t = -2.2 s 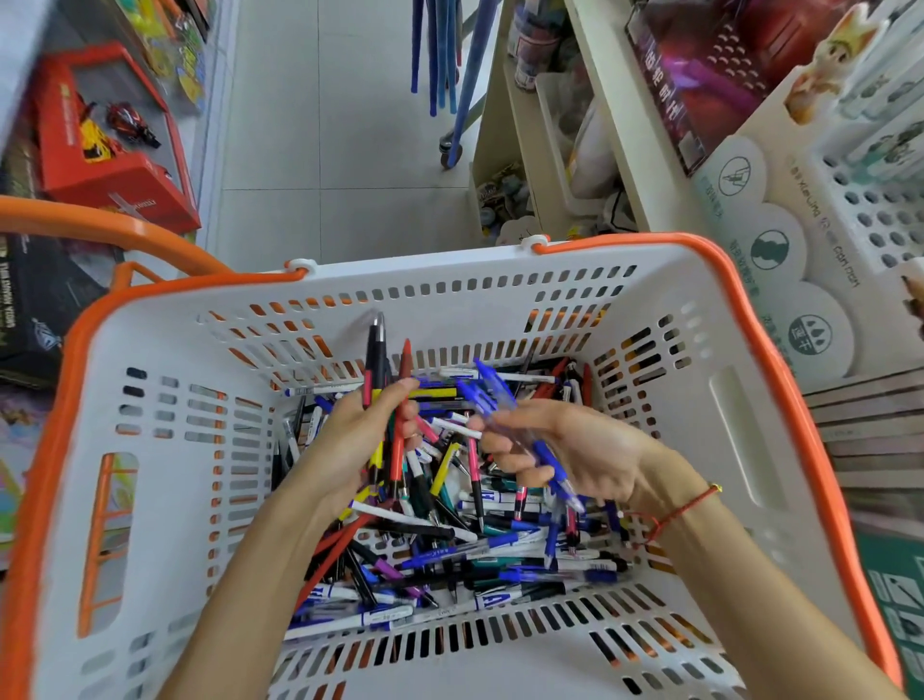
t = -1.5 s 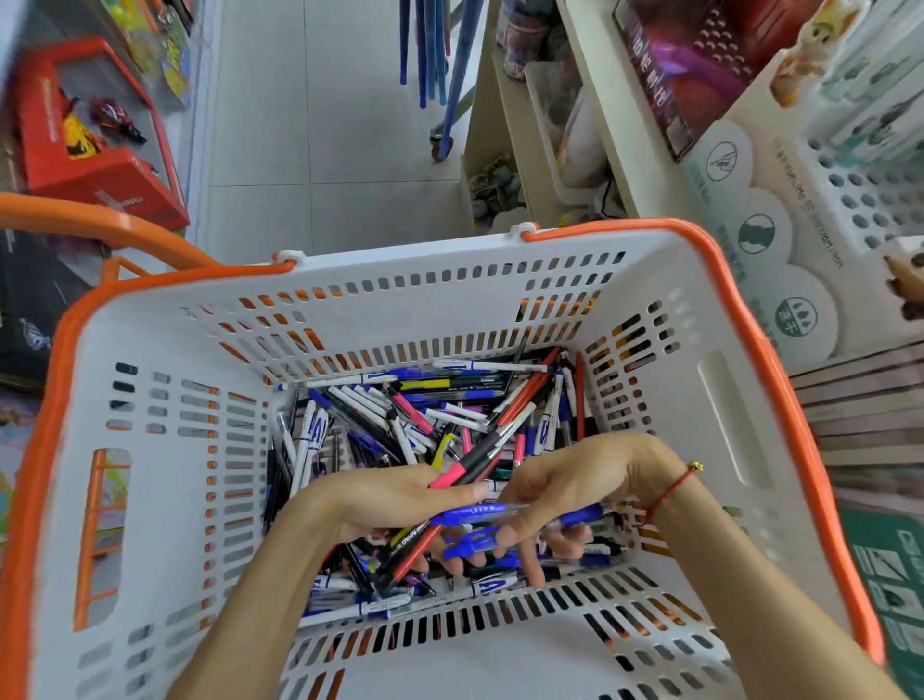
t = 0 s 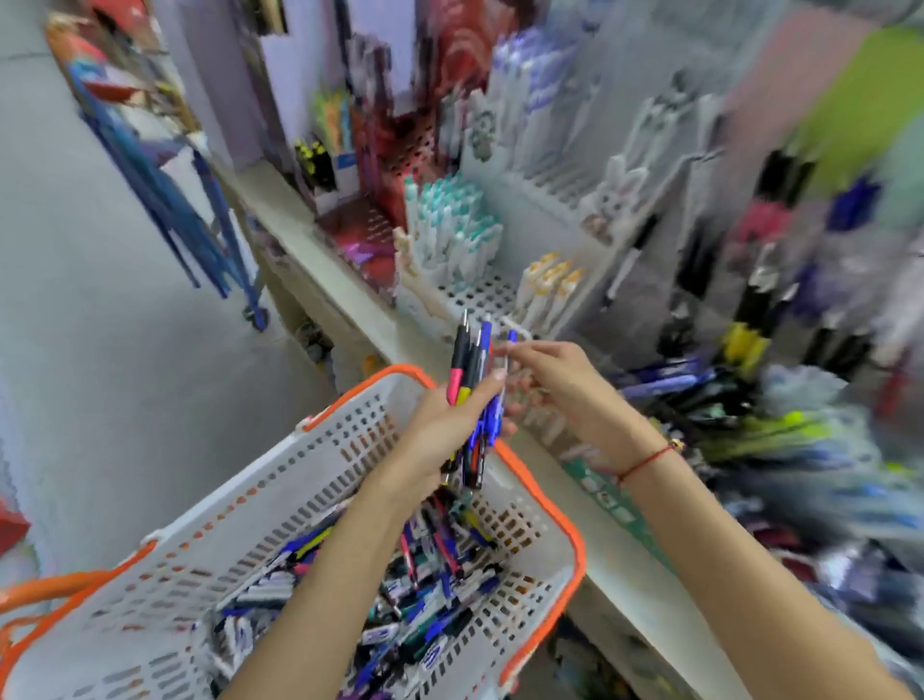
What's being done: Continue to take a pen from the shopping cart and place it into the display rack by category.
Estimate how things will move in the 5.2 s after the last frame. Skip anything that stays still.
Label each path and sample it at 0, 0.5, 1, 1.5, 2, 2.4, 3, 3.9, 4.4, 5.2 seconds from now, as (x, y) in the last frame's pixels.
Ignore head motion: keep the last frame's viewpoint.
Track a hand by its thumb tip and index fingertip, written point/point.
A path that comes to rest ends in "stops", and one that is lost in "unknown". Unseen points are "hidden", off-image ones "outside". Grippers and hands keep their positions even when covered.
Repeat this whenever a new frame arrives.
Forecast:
blue pen: (500, 387) (781, 336) outside (890, 216) (890, 216) (890, 216) hidden hidden hidden hidden
blue pen: (479, 382) (664, 340) (763, 298) (774, 281) (805, 278) outside (872, 231) (872, 231) hidden hidden
red pen: (475, 440) (663, 373) (752, 350) (749, 336) (764, 317) (750, 315) (761, 315) outside outside (902, 393)
teal and black pen: hidden hidden hidden hidden hidden hidden hidden (662, 349) (783, 373) (813, 377)
yellow and black pen: (465, 397) (643, 359) hidden hidden hidden hidden (734, 324) (659, 310) (783, 356) (796, 375)
pink and black pen: (455, 380) (639, 333) (730, 292) (726, 281) (744, 274) (721, 285) (729, 279) (649, 286) (775, 321) (777, 343)
left hand: (502, 367)/(511, 384) (690, 337)/(707, 361) (782, 281)/(798, 313) (788, 270)/(805, 288) (801, 264)/(820, 296) (780, 287)/(791, 302) (788, 280)/(792, 293) (700, 275)/(708, 294) (799, 331)/(802, 352) (826, 335)/(835, 360)
right hand: (501, 343)/(491, 352) (817, 301)/(806, 311) outside (865, 211)/(899, 188) (827, 226)/(816, 249) outside (876, 208)/(912, 205) outside outside outside

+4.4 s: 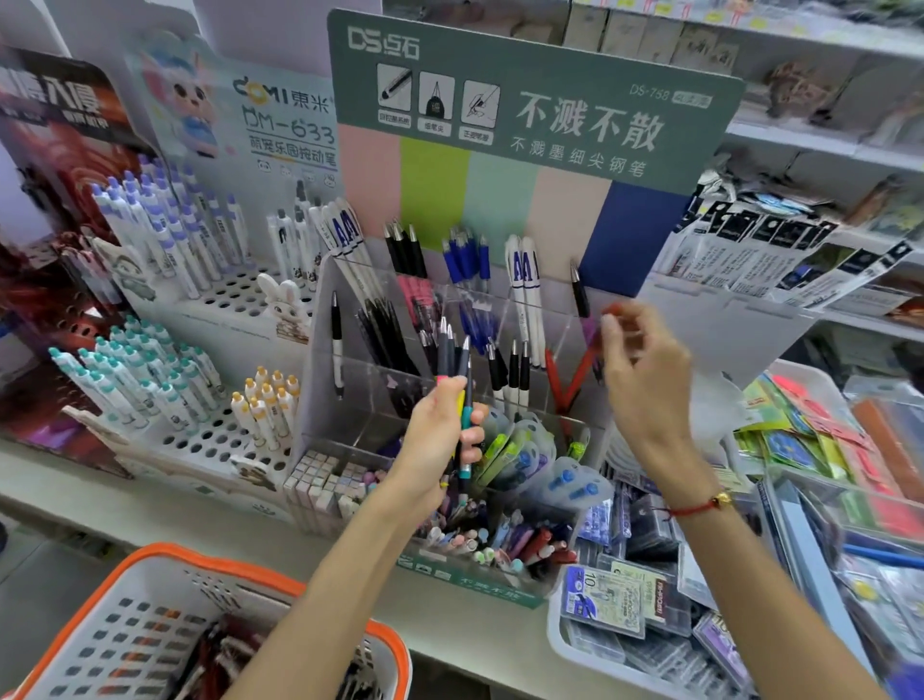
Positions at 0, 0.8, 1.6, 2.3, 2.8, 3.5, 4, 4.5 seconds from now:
red pen: (585, 365) (555, 387) (555, 387) (555, 387) (555, 387) (555, 387) (555, 387) hidden
teal and black pen: (466, 416) (486, 409) (565, 369) (526, 348) (390, 361) hidden hidden (327, 402)
yellow and black pen: (461, 401) (475, 413) (476, 418) (427, 394) (283, 410) (279, 440) (340, 431) (463, 365)
pink and black pen: hidden hidden hidden (416, 385) (265, 408) (265, 448) (326, 431) (388, 408)
pink and black pen: (443, 375) (452, 392) (452, 398) (401, 386) (253, 407) (254, 445) (315, 430) (372, 417)
left hand: (462, 376)/(471, 392) (478, 374)/(496, 388) (482, 382)/(506, 397) (429, 366)/(455, 378) (279, 381)/(308, 384) (279, 433)/(307, 418) (339, 427)/(368, 418) (385, 418)/(412, 404)
right hand: (605, 316)/(600, 310) (548, 342)/(556, 337) (622, 329)/(608, 331) (591, 322)/(577, 316) (432, 325)/(424, 323) (335, 380)/(338, 384) (356, 370)/(351, 399) (482, 318)/(488, 306)

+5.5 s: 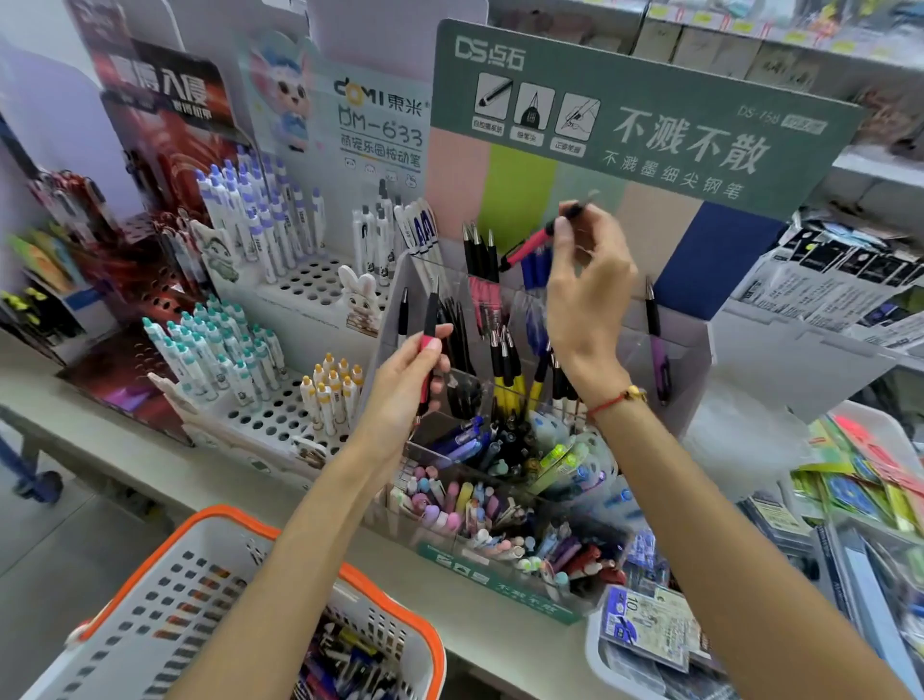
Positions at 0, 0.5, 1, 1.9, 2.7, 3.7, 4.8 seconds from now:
pink and black pen: (541, 237) (494, 284) (494, 284) (494, 284) hidden hidden hidden
pink and black pen: (427, 354) (414, 368) (558, 219) (487, 283) hidden hidden hidden
left hand: (437, 342)/(457, 327) (414, 351)/(449, 339) (459, 312)/(445, 243) (443, 314)/(446, 259) outside outside outside
right hand: (564, 221)/(563, 211) (498, 251)/(508, 226) (580, 207)/(579, 190) (516, 273)/(513, 240) (252, 699)/(271, 699) outside outside

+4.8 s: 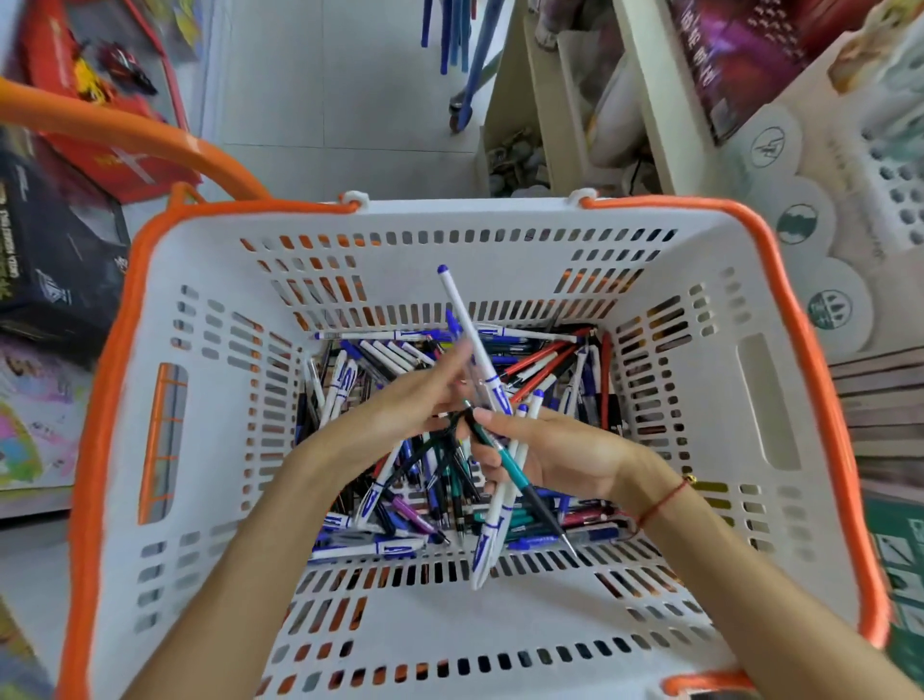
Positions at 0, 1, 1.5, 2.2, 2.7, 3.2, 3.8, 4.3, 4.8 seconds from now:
white pen with blue markings: (475, 346) (423, 369) (414, 369) (445, 373) (463, 508) (455, 506) (443, 476) (479, 424) (464, 436)
white pen with blue markings: (505, 488) (595, 478) (583, 473) (570, 470) (633, 444) (601, 421) (560, 395) (579, 385) (551, 398)
white pen with blue markings: (494, 505) (587, 485) (590, 498) (562, 489) (633, 459) (601, 437) (585, 418) (571, 400) (536, 419)
white pen with blue markings: hidden (471, 399) (467, 390) (467, 359) (466, 481) (440, 506) (434, 474) (464, 437) (463, 468)
blue pen: (465, 354) (420, 380) (414, 382) (424, 384) (435, 421) (445, 488) (417, 468) (454, 408) (444, 352)
teal and black pen: (520, 481) (567, 457) (569, 461) (546, 449) (597, 457) (601, 412) (604, 407) (606, 403) (556, 420)
left hand: (470, 338)/(496, 399) (436, 357)/(456, 348) (429, 357)/(448, 336) (443, 366)/(467, 357) (466, 433)/(476, 441) (482, 496)/(489, 519) (480, 478)/(497, 492) (459, 456)/(474, 477) (468, 470)/(508, 447)
right hand: (470, 412)/(453, 443) (492, 476)/(504, 489) (489, 437)/(477, 482) (482, 396)/(501, 439) (519, 483)/(563, 491) (495, 442)/(497, 444) (457, 427)/(460, 435) (492, 378)/(479, 386) (490, 337)/(484, 350)

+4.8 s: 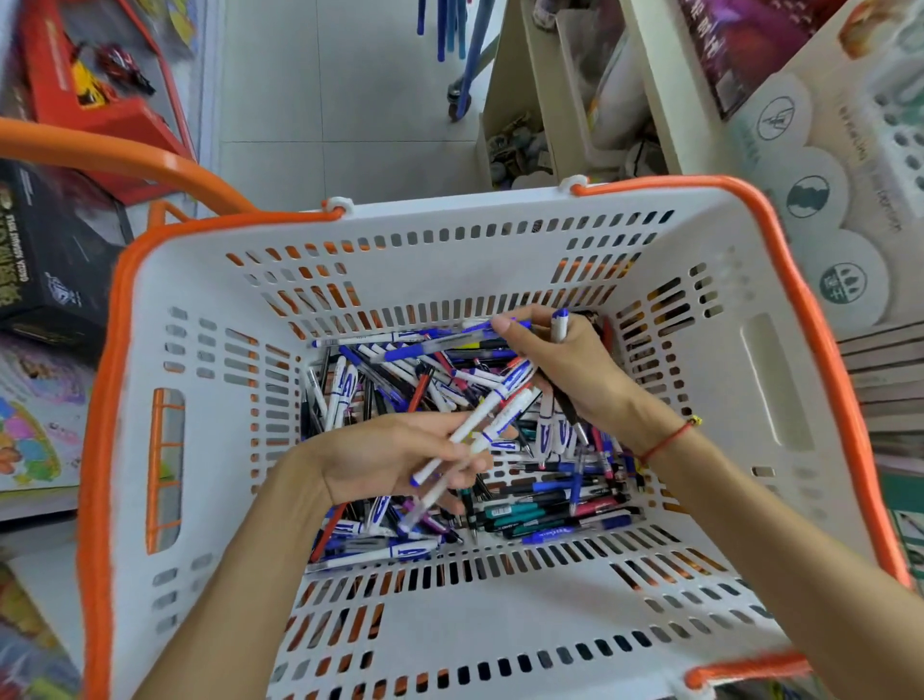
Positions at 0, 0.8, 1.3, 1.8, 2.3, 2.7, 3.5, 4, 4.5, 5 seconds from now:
white pen with blue markings: (474, 423) (391, 378) (370, 376) (375, 396) (375, 393) (384, 401) (435, 365) outside hidden hidden
white pen with blue markings: (560, 382) (544, 458) (547, 480) (561, 452) (528, 431) (548, 349) (461, 368) (840, 400) outside outside
white pen with blue markings: (546, 404) (528, 470) (539, 495) (546, 463) (509, 433) (541, 360) (468, 395) hidden hidden hidden
white pen with blue markings: (474, 455) (372, 360) (365, 382) (373, 406) (381, 408) (396, 410) (447, 384) (789, 457) outside outside
blue pen: (450, 339) (402, 367) (387, 392) (398, 402) (392, 401) (402, 413) (446, 375) (845, 420) outside outside
teal and black pen: (566, 404) (527, 415) (468, 381) (431, 393) (425, 415) (421, 431) (471, 457) (624, 462) (898, 471) outside
left hand: (479, 456)/(518, 432) (390, 327)/(408, 359) (424, 336)/(434, 346) (422, 355)/(446, 358) (429, 360)/(436, 388) (426, 363)/(456, 376) (477, 334)/(495, 330) outside outside outside
right hand: (496, 323)/(491, 337) (491, 378)/(458, 387) (475, 399)/(462, 441) (508, 350)/(474, 391) (514, 348)/(517, 408) (585, 312)/(538, 350) (497, 482)/(506, 399) (866, 220)/(780, 209) outside unknown

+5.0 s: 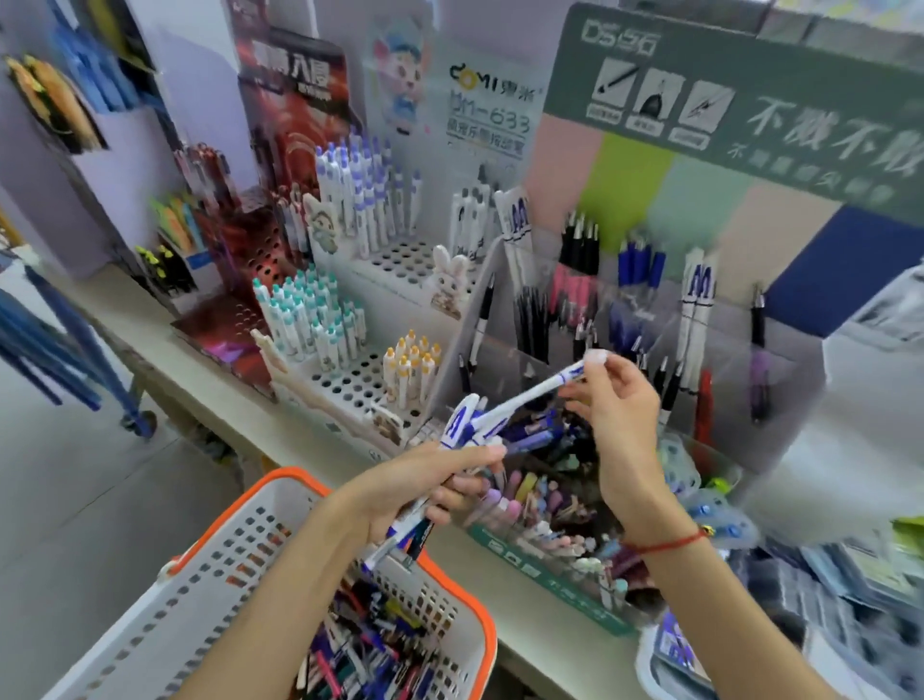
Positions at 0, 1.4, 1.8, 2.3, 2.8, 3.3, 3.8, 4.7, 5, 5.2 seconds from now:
white pen with blue markings: (531, 394) (765, 299) (765, 299) (765, 299) (765, 299) (765, 299) (765, 299) (765, 299) (765, 299) hidden
white pen with blue markings: (430, 476) (642, 395) (677, 385) (846, 271) (774, 302) stops
white pen with blue markings: hidden (633, 414) (646, 405) (614, 384) (621, 403) (766, 303) (735, 309) (749, 304) stops
white pen with blue markings: (426, 469) (593, 389) (621, 395) (571, 397) (573, 402) (583, 392) (578, 408) (577, 410) (536, 401) (538, 396)
blue pen: (440, 469) (605, 386) (638, 387) (586, 392) (587, 406) (597, 393) (593, 411) (692, 332) (738, 268) (668, 286)
teal and black pen: (422, 534) hidden hidden hidden (598, 416) (610, 399) (612, 400) (603, 405) (565, 377) (570, 374)
left hand: (508, 448)/(500, 470) (652, 346)/(667, 347) (687, 359)/(695, 366) (627, 355)/(647, 345) (615, 374)/(640, 387) (638, 349)/(662, 346) (621, 385)/(641, 399) (635, 370)/(658, 380) (576, 349)/(603, 359) (577, 352)/(606, 355)
right hand: (588, 352)/(579, 354) (658, 319)/(642, 338) (687, 337)/(683, 334) (887, 241)/(899, 226) (746, 258)/(751, 258) (820, 260)/(783, 275) (713, 278)/(732, 254) (768, 296)/(752, 296) (818, 237)/(809, 232) (712, 227)/(718, 215)

